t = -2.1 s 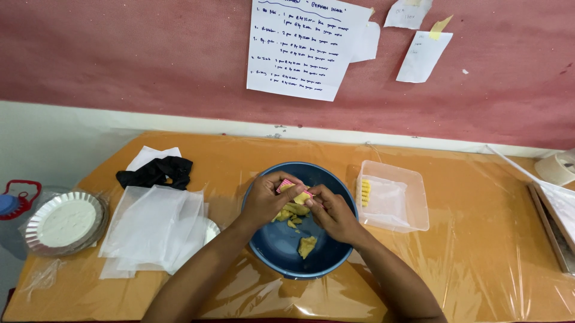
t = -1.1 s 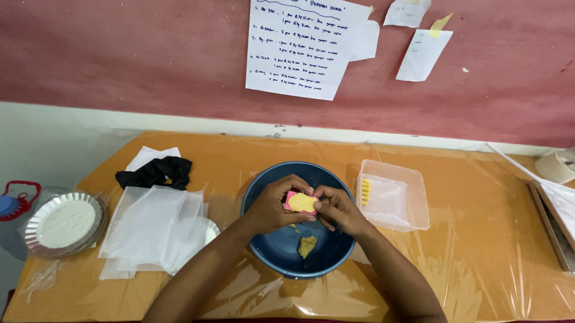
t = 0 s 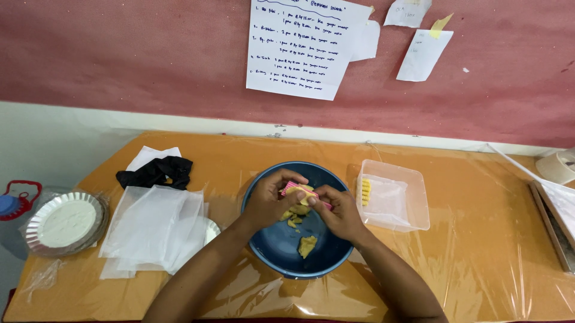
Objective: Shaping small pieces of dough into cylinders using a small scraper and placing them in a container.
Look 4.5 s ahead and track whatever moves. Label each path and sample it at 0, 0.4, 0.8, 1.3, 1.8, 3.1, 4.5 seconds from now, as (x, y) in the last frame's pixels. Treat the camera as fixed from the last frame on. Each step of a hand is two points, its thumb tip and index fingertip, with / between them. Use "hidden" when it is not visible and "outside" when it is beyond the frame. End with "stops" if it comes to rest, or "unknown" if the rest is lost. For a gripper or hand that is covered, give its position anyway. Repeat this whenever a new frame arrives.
right hand: (310, 199)/(309, 201) (308, 199)/(308, 200) (309, 198)/(308, 200) (308, 196)/(308, 198) (311, 194)/(310, 197) (316, 190)/(314, 194) (319, 191)/(310, 194)

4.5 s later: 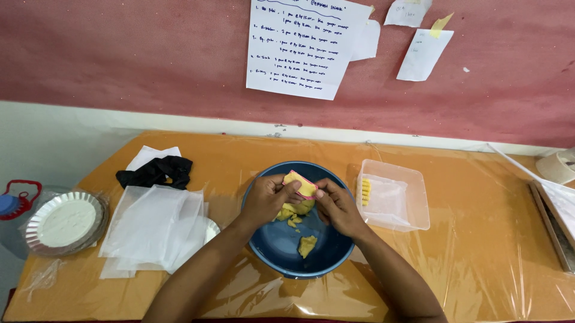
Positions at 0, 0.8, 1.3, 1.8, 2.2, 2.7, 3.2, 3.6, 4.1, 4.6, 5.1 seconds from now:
small pink scraper with yellow dough: (302, 186) (292, 179) stops
left hand: (300, 183)/(303, 185) (294, 178)/(298, 184) (298, 181)/(300, 195) (303, 184)/(300, 196) (303, 184)/(300, 195) (305, 186)/(300, 196) (304, 190)/(299, 195) (301, 184)/(299, 176) (297, 183)/(295, 182) (295, 176)/(295, 172) (296, 176)/(294, 169)
right hand: (318, 190)/(310, 194) (319, 191)/(311, 204) (316, 194)/(309, 206) (314, 195)/(307, 206) (313, 197)/(307, 207) (312, 197)/(307, 207) (312, 198)/(305, 206) (311, 197)/(306, 207) (309, 201)/(304, 210) (311, 197)/(306, 206) (312, 194)/(305, 202)

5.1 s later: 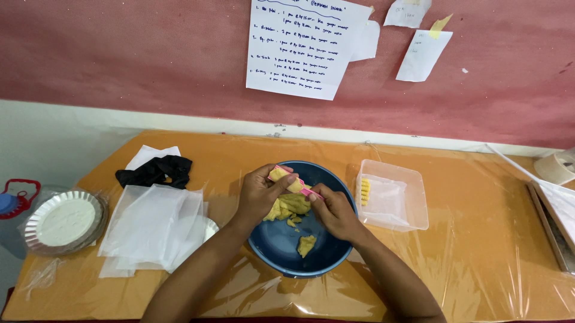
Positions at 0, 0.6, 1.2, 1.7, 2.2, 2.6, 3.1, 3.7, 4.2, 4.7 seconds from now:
small pink scraper with yellow dough: (289, 181) (292, 187) (292, 187) (291, 186) (291, 187) (291, 187) (295, 189) stops
left hand: (295, 176)/(294, 169) (299, 181)/(298, 174) (298, 182)/(298, 175) (296, 183)/(296, 177) (295, 181)/(294, 175) (295, 183)/(294, 177) (305, 191)/(302, 186) (303, 189)/(301, 187) (302, 187)/(294, 187) (297, 183)/(294, 184)
right hand: (311, 194)/(305, 202) (304, 202)/(299, 180) (305, 204)/(303, 188) (307, 203)/(303, 189) (306, 203)/(301, 190) (306, 206)/(304, 193) (311, 198)/(306, 204) (310, 194)/(306, 204) stops

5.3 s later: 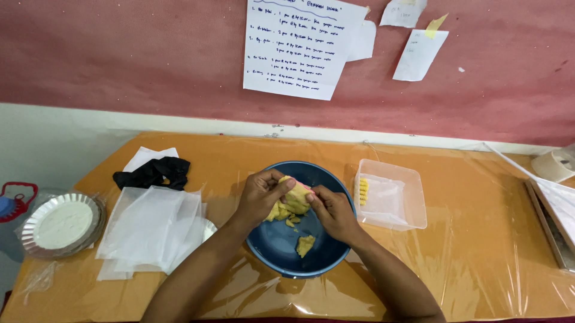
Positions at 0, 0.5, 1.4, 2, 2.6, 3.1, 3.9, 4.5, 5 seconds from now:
small pink scraper with yellow dough: (297, 188) (301, 184) (302, 185) (302, 186) (301, 186) (299, 194) (298, 196) (303, 197) (317, 181)
left hand: (292, 181)/(291, 185) (303, 192)/(297, 186) (295, 181)/(293, 182) (295, 182)/(293, 182) (295, 181)/(294, 170) (289, 175)/(289, 187) (287, 180)/(285, 199) (286, 173)/(285, 192) (304, 198)/(302, 193)
right hand: (309, 192)/(306, 201) (312, 191)/(309, 199) (314, 189)/(309, 200) (313, 190)/(310, 201) (313, 189)/(309, 199) (309, 195)/(307, 205) (311, 197)/(308, 210) (318, 199)/(315, 211) (330, 184)/(322, 194)

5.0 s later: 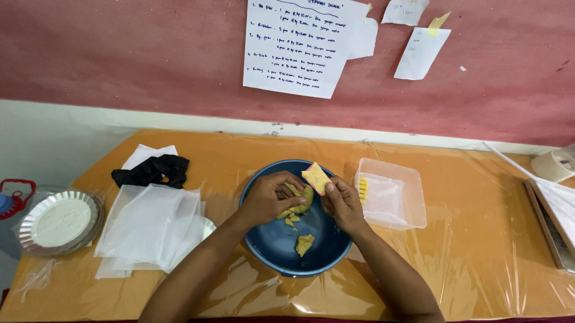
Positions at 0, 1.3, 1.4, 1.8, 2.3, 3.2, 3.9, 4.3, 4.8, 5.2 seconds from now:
small pink scraper with yellow dough: (317, 179) (303, 187) (303, 189) (309, 182) (308, 183) (297, 190) (299, 189) (299, 188) (300, 186) (303, 183)
left hand: (303, 197)/(302, 191) (285, 178)/(289, 181) (287, 178)/(291, 181) (292, 180)/(303, 174) (293, 180)/(297, 185) (291, 177)/(291, 172) (296, 182)/(294, 177) stops
right hand: (330, 183)/(322, 193) (315, 190)/(311, 199) (317, 192)/(313, 202) (321, 186)/(316, 197) (319, 186)/(315, 196) (308, 191)/(307, 201) (308, 192)/(308, 199) (309, 190)/(309, 200) (311, 189)/(309, 199) (314, 187)/(310, 197)

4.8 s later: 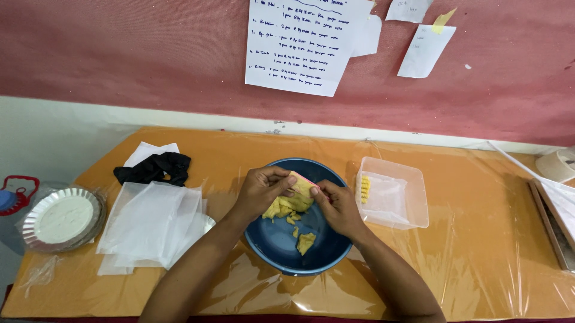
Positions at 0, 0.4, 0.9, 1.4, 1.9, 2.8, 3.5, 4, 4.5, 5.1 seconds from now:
small pink scraper with yellow dough: (302, 185) (305, 182) (306, 181) (300, 176) (295, 178) (293, 180) (286, 177) stops
left hand: (294, 178)/(294, 175) (295, 178)/(295, 176) (295, 178)/(298, 176) (285, 167)/(288, 168) (290, 174)/(291, 182) (298, 181)/(295, 192) (296, 179)/(289, 192) (295, 181)/(290, 197) (299, 182)/(294, 195) (301, 185)/(299, 189)
right hand: (313, 188)/(311, 197) (316, 185)/(312, 195) (317, 184)/(312, 195) (313, 192)/(305, 198) (310, 194)/(303, 208) (307, 196)/(303, 210) (303, 199)/(298, 210) stops

